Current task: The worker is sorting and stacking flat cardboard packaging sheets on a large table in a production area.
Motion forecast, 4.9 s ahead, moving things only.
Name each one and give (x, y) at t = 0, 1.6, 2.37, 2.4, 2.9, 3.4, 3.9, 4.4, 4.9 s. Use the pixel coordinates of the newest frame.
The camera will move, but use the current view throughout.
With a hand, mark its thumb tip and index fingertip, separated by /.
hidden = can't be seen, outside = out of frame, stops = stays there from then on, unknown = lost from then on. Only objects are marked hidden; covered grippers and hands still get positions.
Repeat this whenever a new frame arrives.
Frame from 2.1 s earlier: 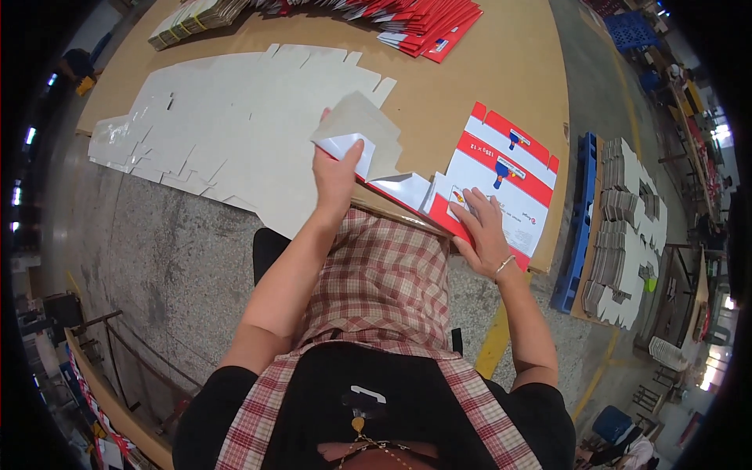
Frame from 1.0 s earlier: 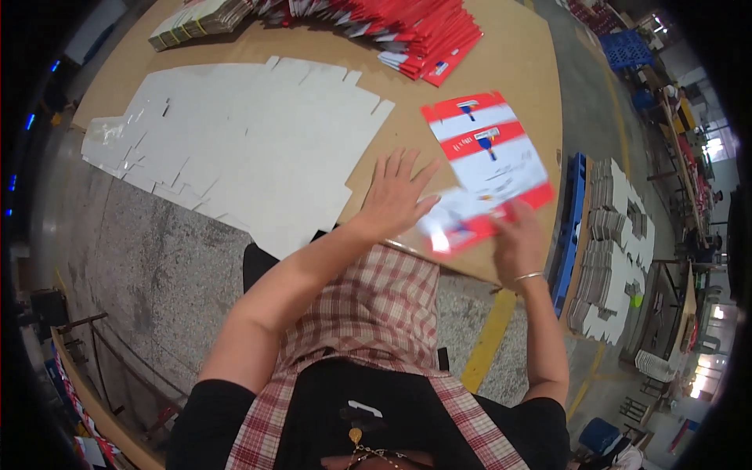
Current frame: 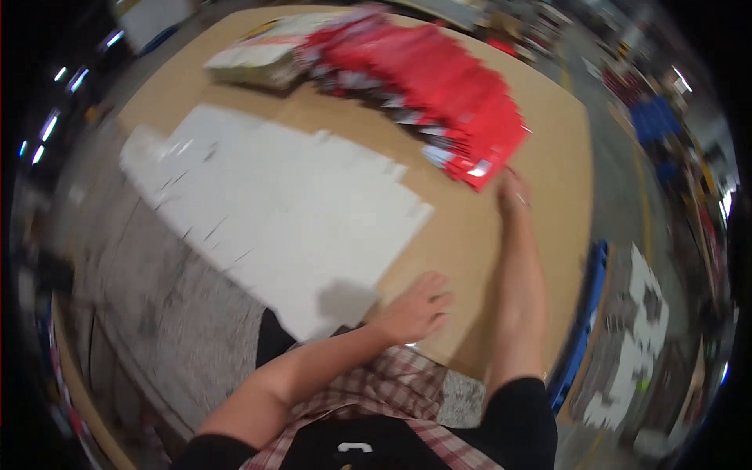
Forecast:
red and white carton blank: (496, 153) (529, 165) stops
red and white carton blank: (347, 253) (356, 230) (407, 274) (413, 284) (469, 308) (467, 321) (495, 350) (471, 287) (489, 311)
right hand: (521, 180)/(516, 175) (374, 332)/(355, 303) (485, 364)/(488, 352) (489, 372)/(491, 361) (519, 371)/(542, 362) (461, 368)/(461, 360) (470, 379)/(446, 378) (444, 348)/(450, 320) (450, 352)/(457, 326)

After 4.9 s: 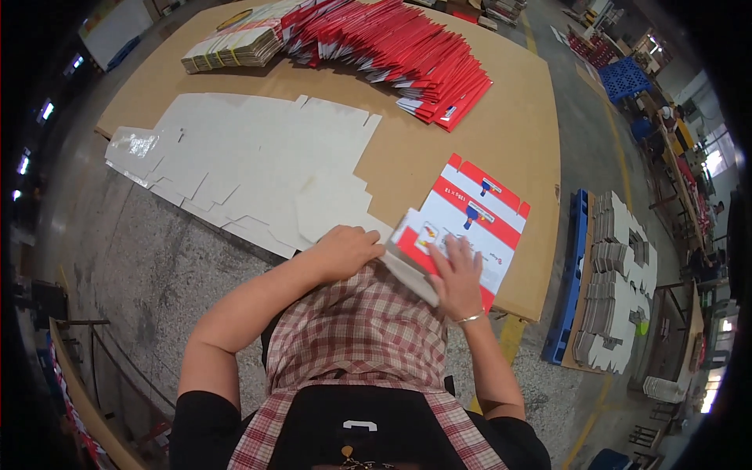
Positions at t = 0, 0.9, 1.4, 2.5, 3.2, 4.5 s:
red and white carton blank: (458, 231) (461, 234) (471, 234) (496, 189) (491, 126) (446, 103)
red and white carton blank: (311, 176) (311, 176) (311, 176) (311, 176) (311, 176) (360, 206)
left hand: (366, 260)/(376, 249) (326, 235)/(332, 214) (366, 221)/(365, 195) (413, 210)/(409, 180) (426, 217)/(426, 190) (435, 295)/(444, 263)
right hand: (433, 276)/(432, 248) (430, 279)/(438, 241) (435, 279)/(431, 247) (509, 252)/(512, 233) (514, 140)/(524, 134) (459, 279)/(466, 258)

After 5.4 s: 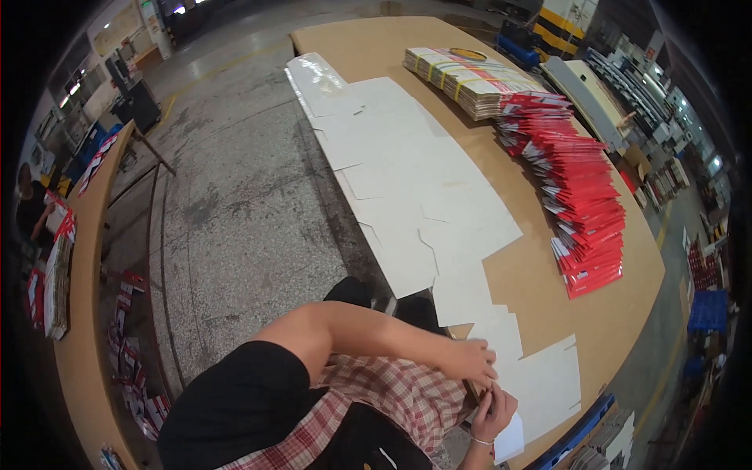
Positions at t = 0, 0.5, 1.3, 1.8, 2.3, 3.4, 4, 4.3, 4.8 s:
red and white carton blank: (517, 370) (518, 374) (520, 399) (521, 353) (518, 378) (518, 361) (533, 375) stops
left hand: (474, 382)/(489, 383) (483, 353)/(503, 353) (464, 419)/(503, 406) (450, 351)/(487, 310) (452, 350)/(471, 343) (431, 296)/(446, 295) (467, 347)/(496, 339) (469, 352)/(494, 340) (483, 351)/(505, 336)
right hand: (489, 396)/(497, 386) (487, 396)/(491, 391) (506, 421)/(514, 420) (483, 369)/(501, 347) (479, 404)/(492, 383) (476, 396)/(502, 372) (478, 396)/(488, 374) stops

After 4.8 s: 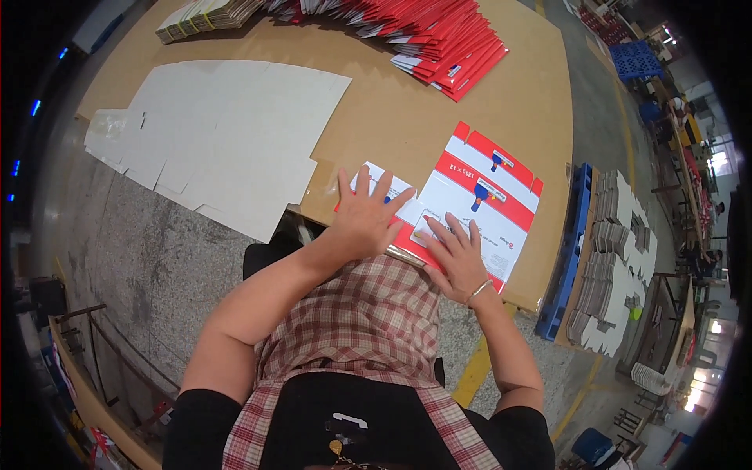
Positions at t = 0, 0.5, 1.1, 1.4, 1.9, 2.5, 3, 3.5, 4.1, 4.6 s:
red and white carton blank: (468, 209) (512, 188) (495, 93) (491, 77) stops
stack of white cardboard sheets: (223, 134) (223, 134) (223, 134) (223, 134) (223, 134) (223, 134) (208, 156) (193, 155) (193, 139) (226, 147)
left hand: (399, 220)/(409, 189) (392, 201)/(397, 170) (399, 199)/(404, 174) (431, 212)/(431, 183) (427, 224)/(426, 178) (125, 247)/(123, 250) (107, 175)/(119, 190) (120, 163)/(126, 164) (122, 147)/(131, 146) (123, 140)/(136, 140)
right hand: (428, 266)/(420, 237) (541, 253)/(562, 229) (501, 93)/(512, 96) (473, 142)/(492, 121) (424, 210)/(438, 175) (364, 151)/(365, 132) (150, 234)/(156, 245) (183, 201)/(179, 213) (192, 184)/(197, 189) (188, 209)/(196, 217)

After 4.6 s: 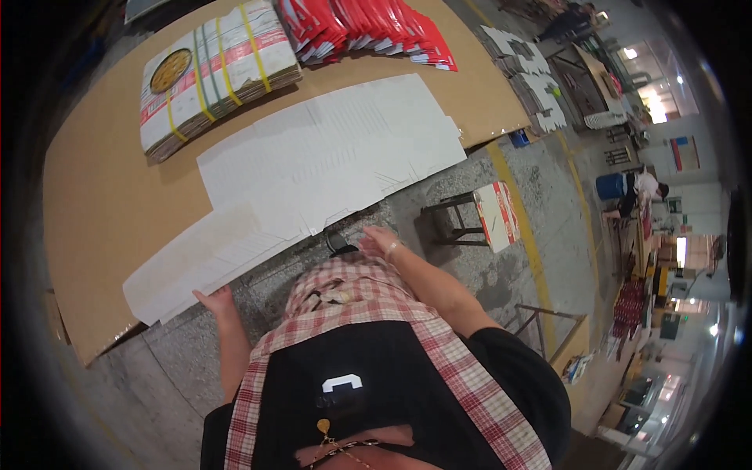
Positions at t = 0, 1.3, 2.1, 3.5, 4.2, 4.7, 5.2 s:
red and white carton blank: hidden (414, 119) (414, 119) (463, 104) (489, 110) (487, 114) (493, 101)
stack of white cardboard sheets: (305, 188) (326, 159) stops
left hand: (194, 287)/(202, 275) (388, 184)/(378, 159) (391, 175)/(374, 162) (474, 134)/(458, 106) (486, 134)/(486, 125) (478, 142)/(481, 125) (499, 150)/(496, 129)
right hand: (362, 226)/(361, 231) (442, 168)/(428, 152) (438, 166)/(427, 161) (474, 121)/(470, 114) (499, 121)/(500, 113) (498, 139)/(497, 135) (500, 125)/(499, 112)

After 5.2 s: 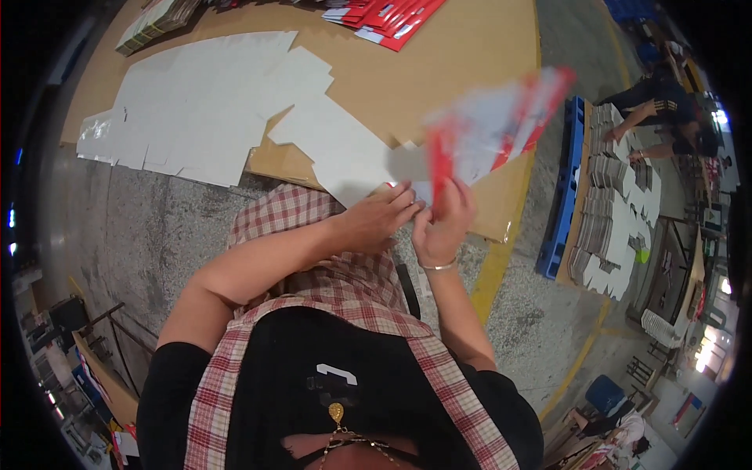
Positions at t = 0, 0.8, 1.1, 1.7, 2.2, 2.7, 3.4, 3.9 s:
red and white carton blank: (447, 147) (431, 153) (427, 154) (429, 150) (437, 154) (439, 149) (478, 140) (430, 14)
left hand: (394, 245)/(419, 206) (336, 177)/(347, 177) (341, 161)/(338, 141) (294, 123)/(266, 95) (349, 179)/(373, 156) (381, 160)/(390, 129) (341, 141)/(346, 111) (326, 146)/(335, 120)
right hand: (433, 206)/(444, 178) (417, 214)/(421, 182) (397, 202)/(400, 167) (399, 209)/(402, 165) (397, 208)/(385, 178) (396, 203)/(392, 169) (544, 191)/(554, 158) (425, 19)/(449, 18)

